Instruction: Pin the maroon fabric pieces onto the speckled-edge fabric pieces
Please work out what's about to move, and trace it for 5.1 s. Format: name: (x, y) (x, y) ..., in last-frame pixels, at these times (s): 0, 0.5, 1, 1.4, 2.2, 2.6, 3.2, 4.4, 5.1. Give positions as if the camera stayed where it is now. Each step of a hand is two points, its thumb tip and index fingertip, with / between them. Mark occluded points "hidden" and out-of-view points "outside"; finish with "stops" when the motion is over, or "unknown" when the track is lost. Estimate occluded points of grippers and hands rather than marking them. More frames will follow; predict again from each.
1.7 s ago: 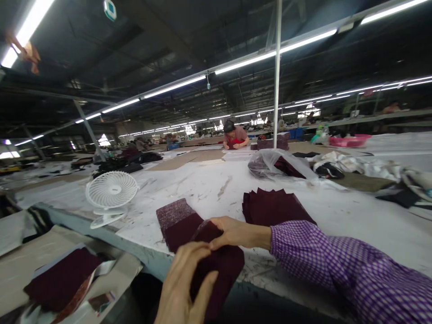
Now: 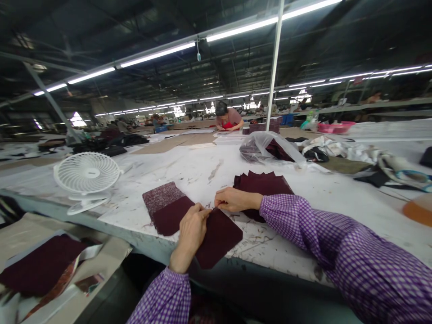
maroon fabric piece: (217, 237) (216, 238) (212, 238) (207, 240) (207, 241) (207, 242) (214, 236) (273, 190) (273, 190)
maroon fabric piece: (171, 215) (171, 215) (171, 215) (171, 215) (171, 215) (171, 215) (175, 209) (164, 214) (118, 229)
left hand: (207, 213)/(213, 213) (207, 214)/(217, 213) (197, 219)/(203, 221) (192, 222)/(198, 224) (180, 227)/(184, 227) (181, 229)/(186, 231) (186, 221)/(185, 214) (151, 209)/(155, 209) (132, 227)/(133, 230)
right hand: (220, 206)/(218, 209) (222, 209)/(221, 210) (222, 211)/(212, 216) (220, 214)/(203, 220) (213, 214)/(192, 224) (208, 214)/(189, 226) (209, 213)/(207, 211) (180, 213)/(181, 207) (168, 200)/(166, 211)

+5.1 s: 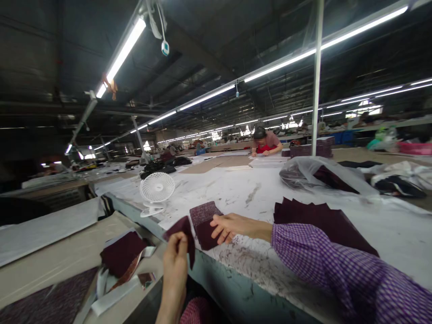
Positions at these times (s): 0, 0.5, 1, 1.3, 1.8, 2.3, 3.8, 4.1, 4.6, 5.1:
maroon fabric piece: (182, 234) (249, 259) (257, 260) (258, 259) (258, 259) (258, 261) (250, 259) stops
left hand: (186, 235)/(186, 238) (229, 234)/(229, 226) (245, 234)/(249, 237) (246, 235)/(250, 239) (245, 236)/(251, 235) (246, 236)/(254, 238) (221, 242)/(225, 247) (224, 242)/(226, 243) (226, 243)/(226, 248) (219, 244)/(221, 243)
right hand: (213, 217)/(210, 228) (251, 249)/(237, 229) (260, 225)/(254, 229) (258, 228)/(254, 232) (258, 231)/(256, 233) (261, 232)/(260, 234) (250, 238)/(233, 241) (252, 237)/(233, 239) (251, 239)/(231, 241) (249, 237)/(228, 242)

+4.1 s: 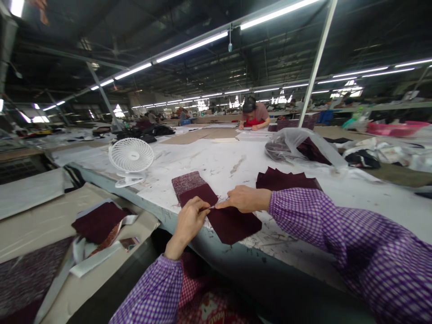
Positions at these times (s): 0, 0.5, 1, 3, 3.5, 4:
maroon fabric piece: (233, 222) (233, 224) (233, 223) (295, 185) stops
maroon fabric piece: (198, 193) (198, 193) (198, 193) (201, 196) (184, 191) hidden
left hand: (207, 209)/(210, 209) (209, 210)/(209, 213) (203, 210)/(205, 209) (193, 197)/(193, 198) (170, 193)/(169, 197) unknown

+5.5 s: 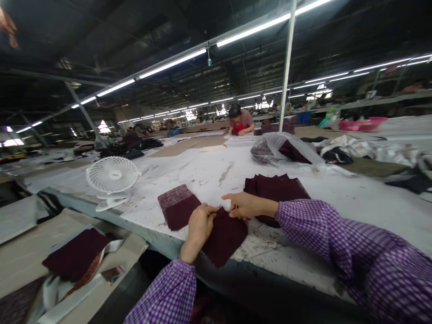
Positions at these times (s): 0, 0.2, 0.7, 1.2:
right hand: (231, 216)/(221, 200) (229, 204)/(223, 207) (226, 206)/(223, 209) (223, 208)/(224, 208)

